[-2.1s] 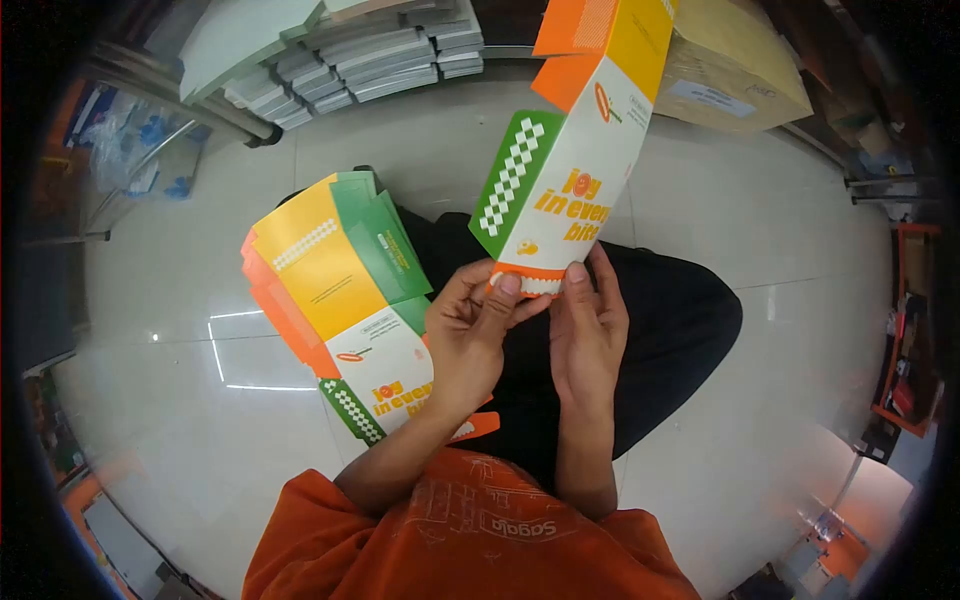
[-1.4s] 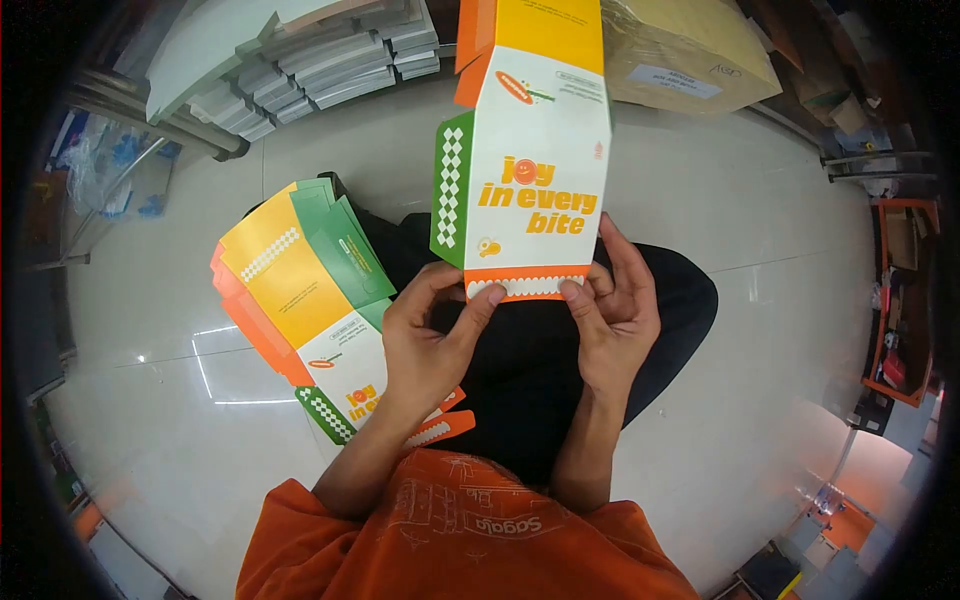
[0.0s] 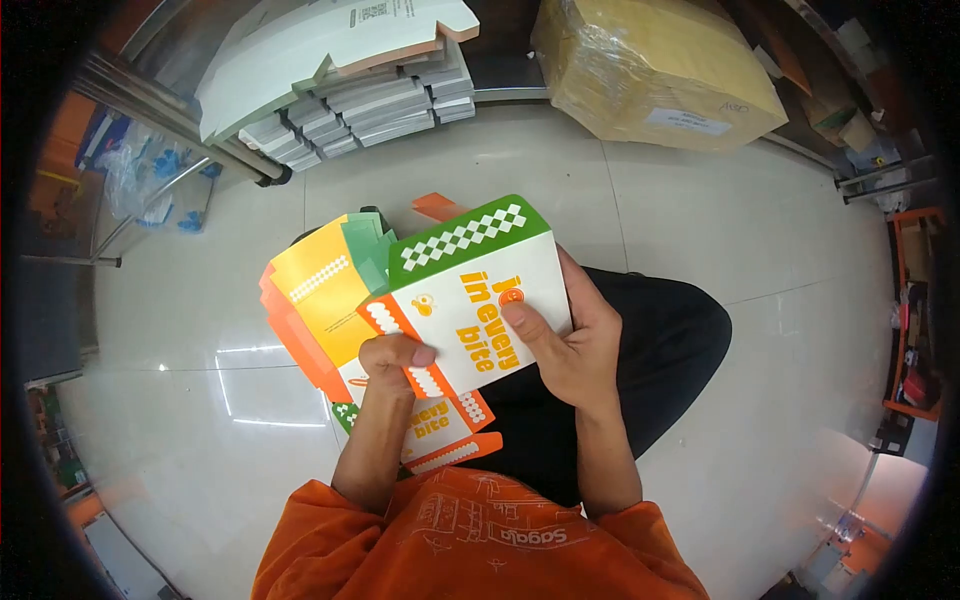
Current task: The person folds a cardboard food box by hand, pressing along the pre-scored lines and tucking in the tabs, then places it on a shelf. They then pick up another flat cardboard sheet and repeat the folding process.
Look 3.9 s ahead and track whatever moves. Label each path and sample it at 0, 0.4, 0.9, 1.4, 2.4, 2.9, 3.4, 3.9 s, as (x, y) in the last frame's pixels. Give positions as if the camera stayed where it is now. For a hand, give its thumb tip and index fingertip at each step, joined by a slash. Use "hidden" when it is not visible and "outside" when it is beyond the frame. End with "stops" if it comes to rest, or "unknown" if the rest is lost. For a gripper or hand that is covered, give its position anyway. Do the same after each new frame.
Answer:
printed cardboard food box: (480, 292) (518, 291) (605, 294) (601, 289) (559, 295) (540, 297) (563, 274) (549, 278)
left hand: (416, 363)/(437, 268) (486, 299)/(475, 259) (548, 298)/(653, 281) (627, 364)/(643, 241) (558, 341)/(585, 313) (581, 314)/(599, 242) (552, 306)/(540, 261) (505, 249)/(494, 213)
right hand: (504, 304)/(532, 235) (565, 292)/(582, 242) (653, 294)/(608, 267) (666, 289)/(626, 260) (638, 280)/(605, 259) (594, 293)/(581, 266) (621, 275)/(618, 255) (601, 282)/(603, 271)

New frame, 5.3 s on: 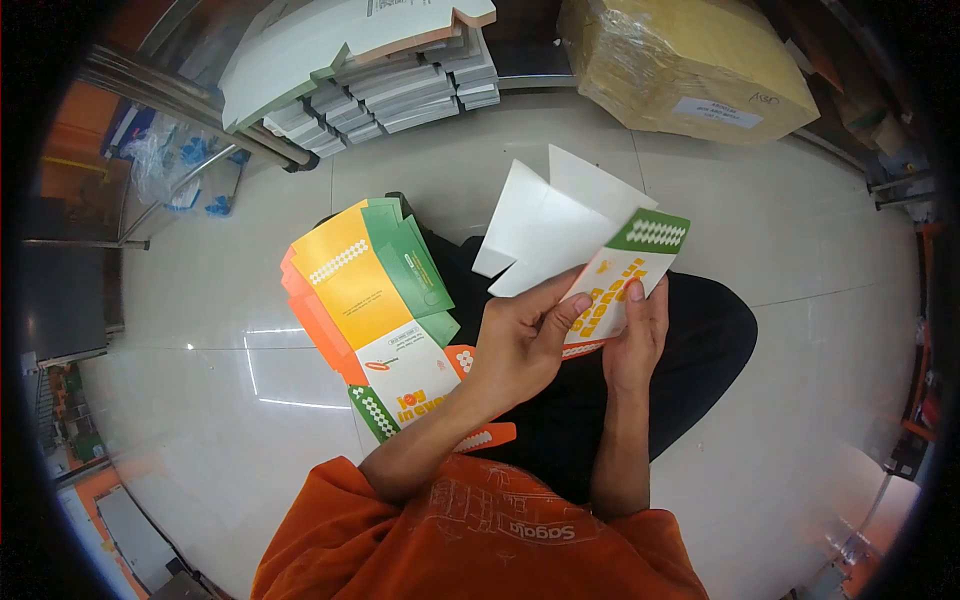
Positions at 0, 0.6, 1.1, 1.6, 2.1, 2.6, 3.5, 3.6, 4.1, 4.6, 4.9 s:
printed cardboard food box: (588, 252) (606, 236) (506, 277) (535, 276) (527, 274) (545, 286) (608, 275) (650, 254) (706, 291) (651, 305) (635, 303)
left hand: (582, 299)/(584, 266) (574, 364)/(621, 342) (568, 319)/(512, 265) (588, 348)/(592, 293) (573, 319)/(565, 296) (590, 327)/(595, 301) (639, 360)/(628, 330) (655, 351)/(650, 326) (659, 346)/(654, 341) (664, 346)/(655, 347) (658, 333)/(652, 338)
right hand: (638, 278)/(634, 250) (721, 295)/(683, 244) (566, 323)/(554, 307) (581, 354)/(581, 333) (594, 314)/(601, 303) (606, 310)/(612, 306) (678, 292)/(679, 291) (699, 298)/(701, 299) (715, 360)/(720, 356) (685, 362)/(686, 355) (673, 347)/(676, 343)

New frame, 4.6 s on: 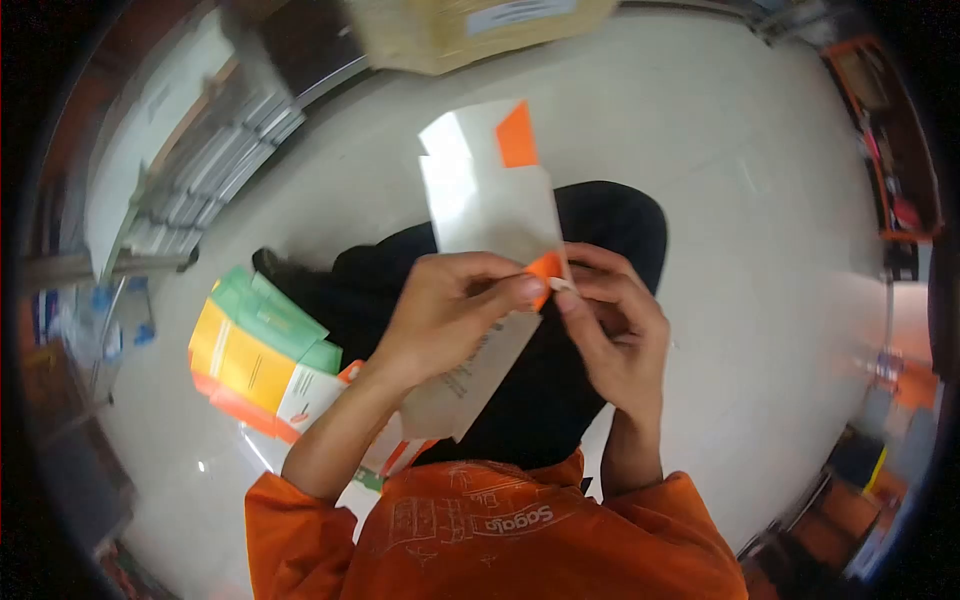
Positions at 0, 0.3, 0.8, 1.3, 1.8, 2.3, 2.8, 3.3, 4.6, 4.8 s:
printed cardboard food box: (495, 247) (484, 251) (483, 268) (484, 275) (481, 279) (483, 280) (459, 278) (453, 276) (445, 286) (453, 310)
left hand: (533, 283)/(528, 287) (524, 271)/(527, 276) (524, 274)/(534, 273) (514, 292)/(526, 267) (515, 301)/(524, 276) (515, 299)/(518, 275) (486, 284)/(494, 264) (483, 280)/(494, 267) (485, 285)/(484, 267) (487, 288)/(477, 272)
right hand: (564, 292)/(562, 283) (547, 279)/(549, 273) (536, 272)/(544, 266) (528, 276)/(536, 270) (527, 280)/(534, 276) (522, 284)/(536, 279) (505, 279)/(503, 273) (498, 278)/(496, 267) (494, 280)/(493, 275) (486, 292)/(486, 273)

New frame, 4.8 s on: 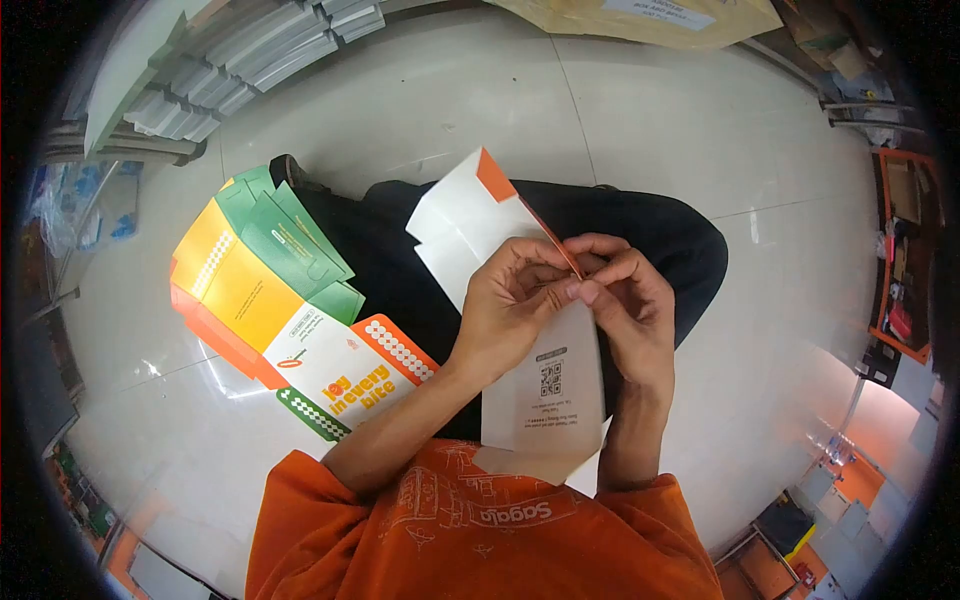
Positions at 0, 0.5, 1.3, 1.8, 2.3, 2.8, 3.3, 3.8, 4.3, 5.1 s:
printed cardboard food box: (533, 292) (503, 319) (524, 336) (513, 340) (533, 351) (548, 363) (544, 371) (545, 384) (557, 391) (576, 408)
left hand: (574, 279)/(567, 259) (532, 259)/(521, 219) (535, 264)/(525, 244) (514, 209)/(528, 238) (522, 255)/(518, 224) (531, 329)/(543, 286) (537, 340)/(525, 310) (559, 295)/(550, 306) (554, 294)/(555, 301) (553, 341)/(582, 307)
right hand: (581, 286)/(587, 265) (538, 295)/(538, 263) (557, 256)/(558, 251) (540, 274)/(546, 255) (586, 268)/(584, 249) (581, 284)/(568, 265) (580, 310)/(578, 262) (580, 309)/(582, 282) (595, 301)/(588, 263) (614, 351)/(602, 278)

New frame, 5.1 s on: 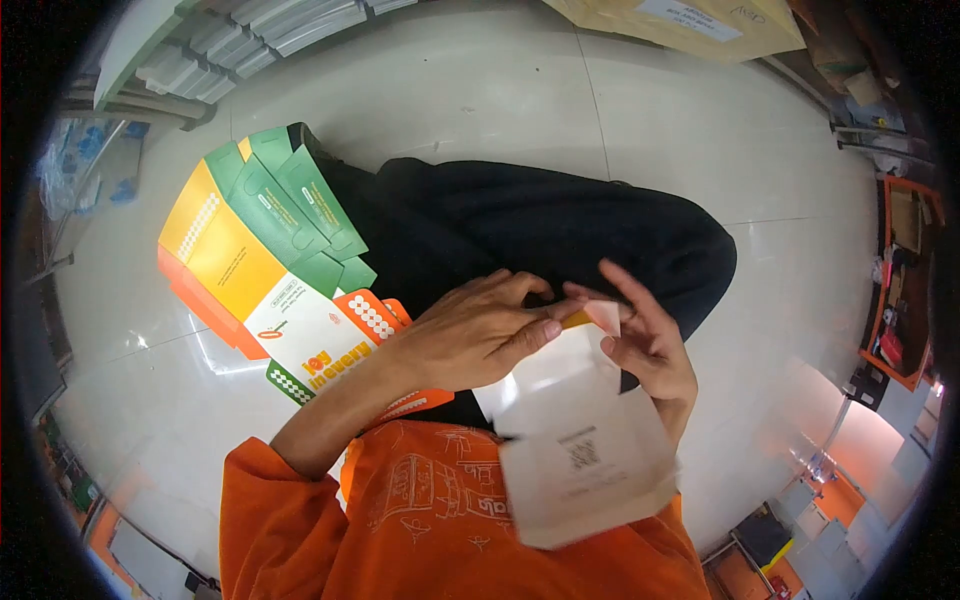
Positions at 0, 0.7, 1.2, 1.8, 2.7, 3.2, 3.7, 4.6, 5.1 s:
printed cardboard food box: (567, 397) (576, 415) (583, 320) (563, 236) (549, 219) (557, 223) (563, 225) (559, 234) (555, 234)
left hand: (547, 325)/(579, 292) (566, 380)/(565, 320) (560, 290)/(584, 261) (606, 260)/(609, 218) (586, 246)/(589, 209) (591, 238)/(592, 221) (586, 246)/(602, 218) (586, 244)/(595, 225) (583, 242)/(595, 226)
right hand: (609, 341)/(602, 264) (609, 363)/(600, 317) (655, 267)/(649, 246) (636, 257)/(649, 243) (604, 239)/(619, 228) (598, 246)/(622, 247) (603, 245)/(623, 249) (618, 252)/(628, 245) (604, 259)/(624, 248)

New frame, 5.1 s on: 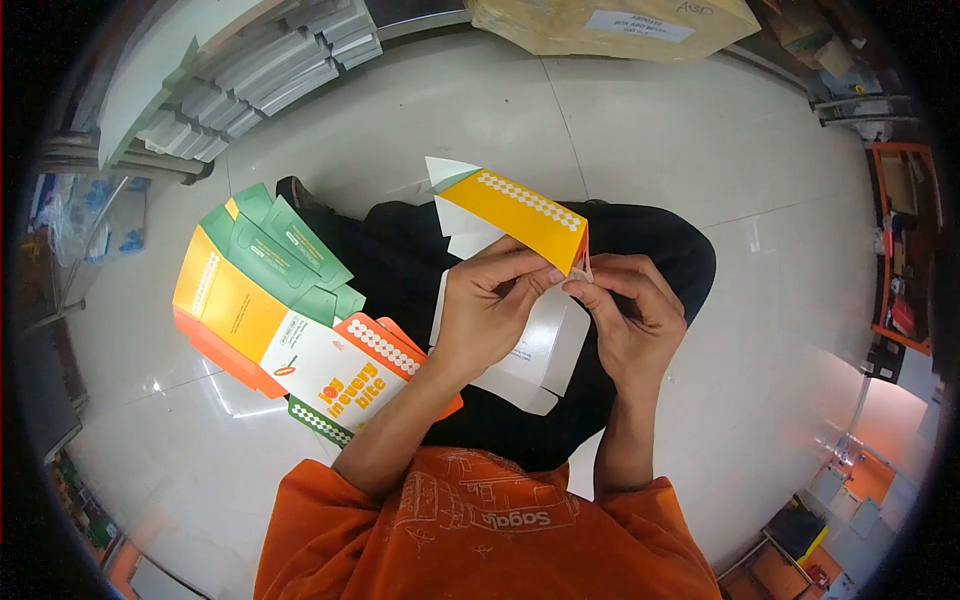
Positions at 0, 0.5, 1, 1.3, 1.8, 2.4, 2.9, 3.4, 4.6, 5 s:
printed cardboard food box: (525, 262) (526, 263) (545, 299) (518, 276) (527, 262) (520, 280) (509, 267) (515, 274) (492, 287) (471, 281)
left hand: (553, 266)/(561, 250) (562, 268)/(571, 254) (546, 292)/(564, 252) (580, 314)/(579, 248) (597, 342)/(592, 343) (594, 336)/(590, 333) (569, 326)/(568, 320) (559, 330)/(563, 324) (556, 344)/(563, 329) (517, 281)/(507, 257)
right hand: (572, 280)/(589, 267) (568, 290)/(578, 277) (632, 286)/(617, 231) (602, 307)/(596, 273) (624, 312)/(623, 308) (615, 353)/(615, 361) (577, 360)/(579, 362) (572, 345)/(576, 355) (563, 347)/(577, 339) (554, 317)/(549, 298)

